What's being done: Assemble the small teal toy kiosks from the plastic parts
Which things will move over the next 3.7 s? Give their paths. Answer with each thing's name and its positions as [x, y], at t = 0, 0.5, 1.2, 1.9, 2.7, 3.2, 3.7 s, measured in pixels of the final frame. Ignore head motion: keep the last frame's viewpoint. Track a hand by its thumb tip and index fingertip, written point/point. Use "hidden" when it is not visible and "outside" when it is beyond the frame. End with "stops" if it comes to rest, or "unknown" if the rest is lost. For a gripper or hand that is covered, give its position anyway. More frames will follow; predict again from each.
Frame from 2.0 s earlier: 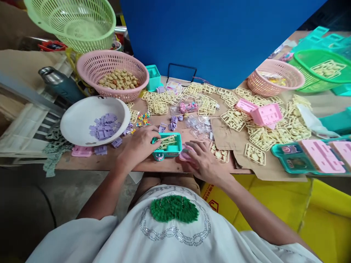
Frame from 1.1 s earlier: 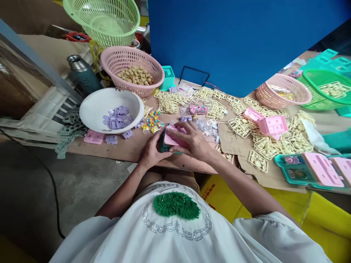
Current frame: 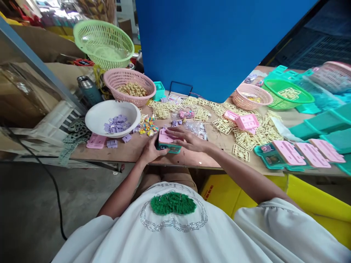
pink kiosk roof: [167, 137] [169, 136] [169, 137] [171, 136] [170, 138] [175, 156] [171, 145]
left hand: [169, 148]/[164, 131] [170, 148]/[164, 131] [170, 149]/[165, 131] [170, 149]/[165, 132] [170, 149]/[165, 130] [170, 160]/[165, 142] unknown
right hand: [174, 141]/[164, 131] [177, 139]/[166, 133] [176, 146]/[169, 135] [179, 146]/[171, 136] [178, 149]/[171, 140] [177, 167]/[175, 137] [173, 131]/[169, 135]

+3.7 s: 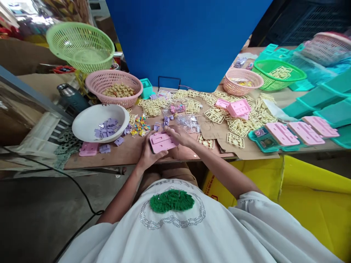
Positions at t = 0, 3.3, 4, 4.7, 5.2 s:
teal toy kiosk body: [161, 145] [331, 127] stops
pink kiosk roof: [162, 142] outside stops
teal toy kiosk body: hidden outside [182, 140] [167, 148] [163, 147]
right hand: [163, 128]/[161, 132] outside [199, 132]/[188, 128] [173, 141]/[168, 135] [167, 154]/[161, 133]

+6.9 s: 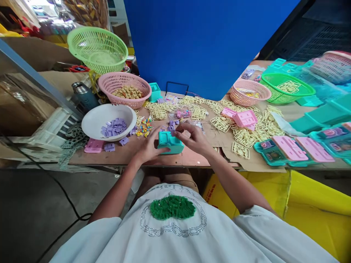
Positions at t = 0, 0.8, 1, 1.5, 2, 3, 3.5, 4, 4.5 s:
left hand: [171, 148]/[166, 129] [182, 151]/[168, 135] [182, 151]/[168, 135] [181, 151]/[169, 136] [182, 150]/[170, 137] [181, 151]/[170, 136] [180, 151]/[171, 138] [179, 152]/[172, 138] [179, 154]/[169, 137]
right hand: [171, 132]/[175, 137] [173, 140]/[177, 144] [172, 140]/[178, 143] [174, 140]/[176, 142] [174, 140]/[177, 142] [173, 141]/[178, 143] [173, 141]/[181, 145] [177, 144]/[182, 148] [166, 141]/[168, 137]

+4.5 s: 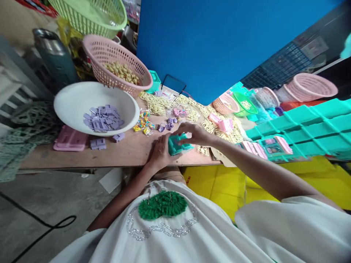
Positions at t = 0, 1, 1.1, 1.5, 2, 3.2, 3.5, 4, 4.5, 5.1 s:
teal toy kiosk body: [179, 143] [201, 150] [201, 150] [201, 150] [201, 150] [177, 146] stops
purple plastic toy part: [162, 127] [180, 112] [182, 129] [184, 146] [185, 142] [170, 143] stops
left hand: [180, 154]/[173, 135] [172, 135]/[163, 118] [181, 136]/[172, 124] [187, 147]/[176, 142] [186, 145]/[176, 136] [171, 155]/[160, 135] stops
right hand: [176, 141]/[174, 136] [182, 112]/[179, 118] [192, 126]/[183, 131] [190, 158]/[185, 139] [188, 148]/[182, 136] [173, 145]/[167, 139] [172, 143]/[167, 140] [171, 144]/[166, 143] [168, 142]/[166, 145] [169, 142]/[164, 142]

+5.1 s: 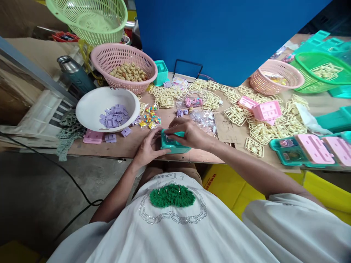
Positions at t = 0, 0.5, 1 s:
left hand: [170, 150]/[163, 129] [170, 151]/[163, 128] [170, 150]/[164, 137]

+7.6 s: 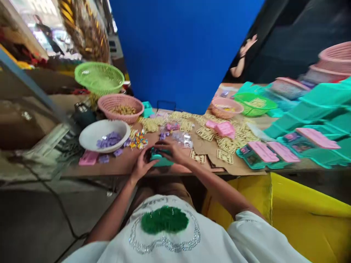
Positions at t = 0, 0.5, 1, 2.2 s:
right hand: [157, 154]/[152, 150] [158, 154]/[150, 151] [158, 155]/[151, 157] [159, 153]/[154, 159]

